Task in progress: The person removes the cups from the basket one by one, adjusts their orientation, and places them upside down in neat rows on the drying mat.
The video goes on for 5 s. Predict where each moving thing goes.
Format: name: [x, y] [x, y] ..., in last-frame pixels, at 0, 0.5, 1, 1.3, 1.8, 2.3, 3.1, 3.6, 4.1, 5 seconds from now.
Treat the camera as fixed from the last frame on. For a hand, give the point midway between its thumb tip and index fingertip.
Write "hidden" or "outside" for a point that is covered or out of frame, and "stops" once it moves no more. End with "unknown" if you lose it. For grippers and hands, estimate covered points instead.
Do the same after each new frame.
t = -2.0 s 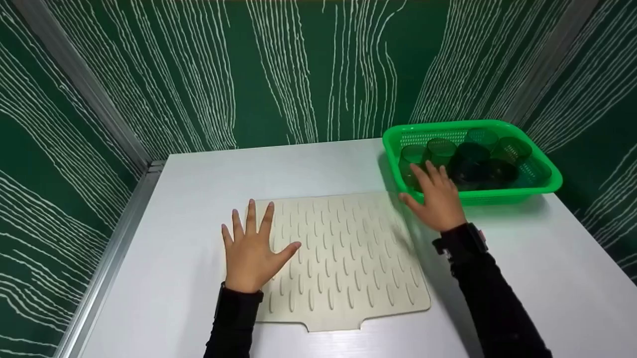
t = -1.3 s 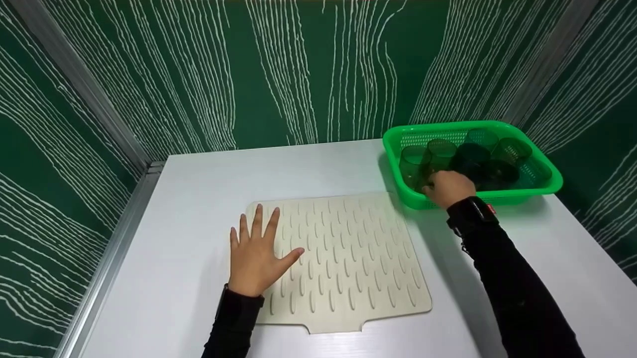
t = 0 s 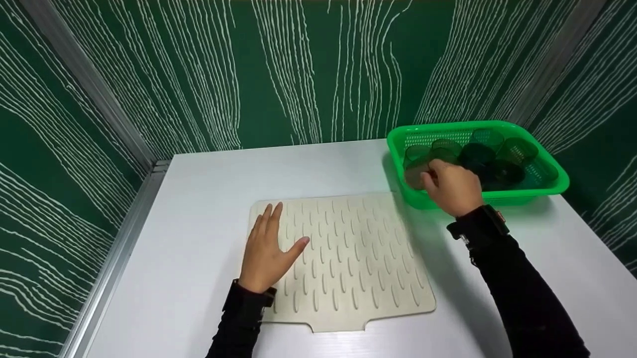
amber translucent cup: [421, 176] [380, 191] [333, 222] [323, 231] [318, 232] [313, 231] [293, 225] [282, 205] [276, 206] [276, 209]
left hand: [306, 219] [311, 215] [321, 220] [316, 217] [321, 221] [315, 219] [298, 211] [296, 190] stops
right hand: [439, 175] [399, 197] [357, 231] [349, 241] [347, 245] [360, 237] [398, 208] [404, 208] [401, 209] [399, 211]

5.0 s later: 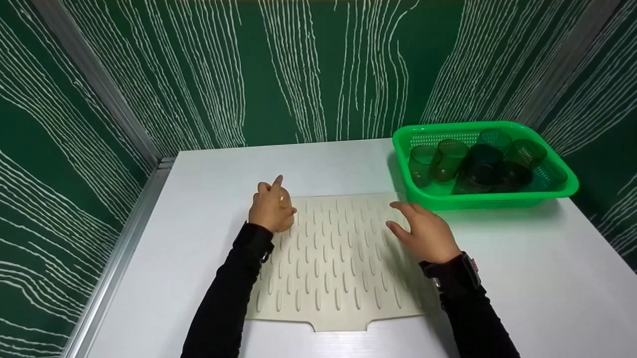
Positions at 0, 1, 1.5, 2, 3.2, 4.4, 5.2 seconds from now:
left hand: [302, 190] [305, 185] [309, 206] [303, 220] [297, 227] stops
right hand: [403, 212] [403, 212] [403, 213] [400, 217] [417, 168] [440, 173] [439, 171]

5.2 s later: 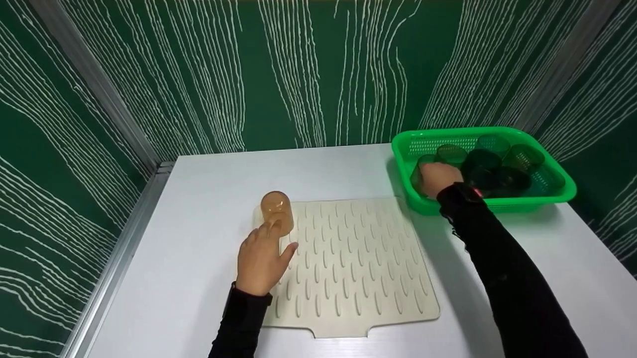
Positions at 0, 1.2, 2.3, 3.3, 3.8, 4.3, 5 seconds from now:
pink translucent cup: [423, 175] [389, 189] [366, 212] [340, 233] [338, 232] [341, 216] [336, 211]
left hand: [301, 231] [310, 231] [318, 220] [337, 227] [335, 225] [344, 201] [351, 196]
right hand: [438, 177] [407, 195] [387, 222] [365, 246] [368, 246] [392, 224] [397, 227]

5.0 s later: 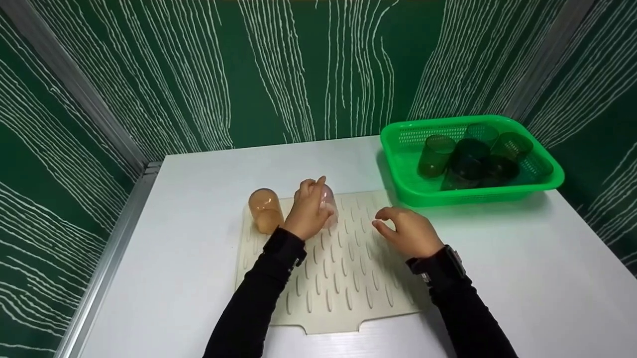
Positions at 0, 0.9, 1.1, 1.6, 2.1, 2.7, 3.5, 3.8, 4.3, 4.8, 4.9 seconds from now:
left hand: [340, 191] [343, 191] [344, 191] [342, 193] [323, 207] [315, 221] [312, 228] [312, 227] [315, 229] stops
right hand: [387, 220] [383, 223] [382, 223] [382, 224] [381, 224] [382, 224] [392, 209] [407, 189] [447, 160] [461, 178] [461, 182]

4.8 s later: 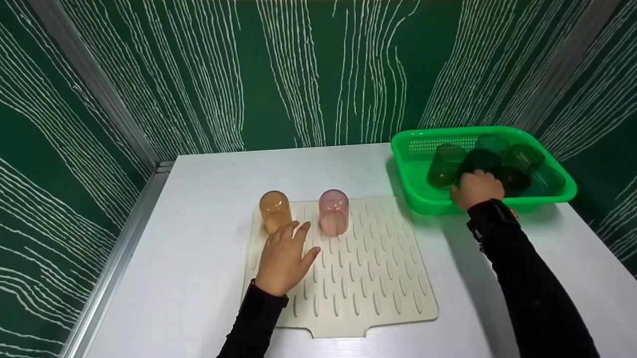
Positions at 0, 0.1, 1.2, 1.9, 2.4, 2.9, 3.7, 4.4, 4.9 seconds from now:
smoky mauve translucent cup: [468, 181] [468, 181] [453, 181] [415, 188] [385, 208] [377, 212] [361, 220] [361, 220] [366, 212]
left hand: [326, 234] [326, 234] [324, 236] [325, 238] [329, 235] [339, 226] [357, 213] [361, 206] [371, 199]
right hand: [471, 188] [471, 191] [466, 180] [431, 190] [404, 211] [399, 218] [388, 228] [389, 228] [397, 225]

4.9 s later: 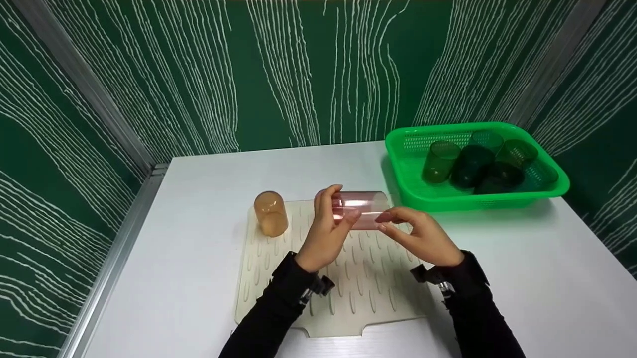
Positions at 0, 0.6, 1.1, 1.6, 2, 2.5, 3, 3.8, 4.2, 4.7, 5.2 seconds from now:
smoky mauve translucent cup: [359, 210] [376, 203] [381, 208] stops
left hand: [364, 197] [391, 192] [400, 198] [406, 196] [406, 195] [405, 196] [390, 202] [334, 234] [319, 235] stops
right hand: [391, 223] [420, 213] [424, 212] [421, 215] [419, 215] [416, 217] [413, 218] [411, 221] [407, 220] [417, 196] [430, 153]

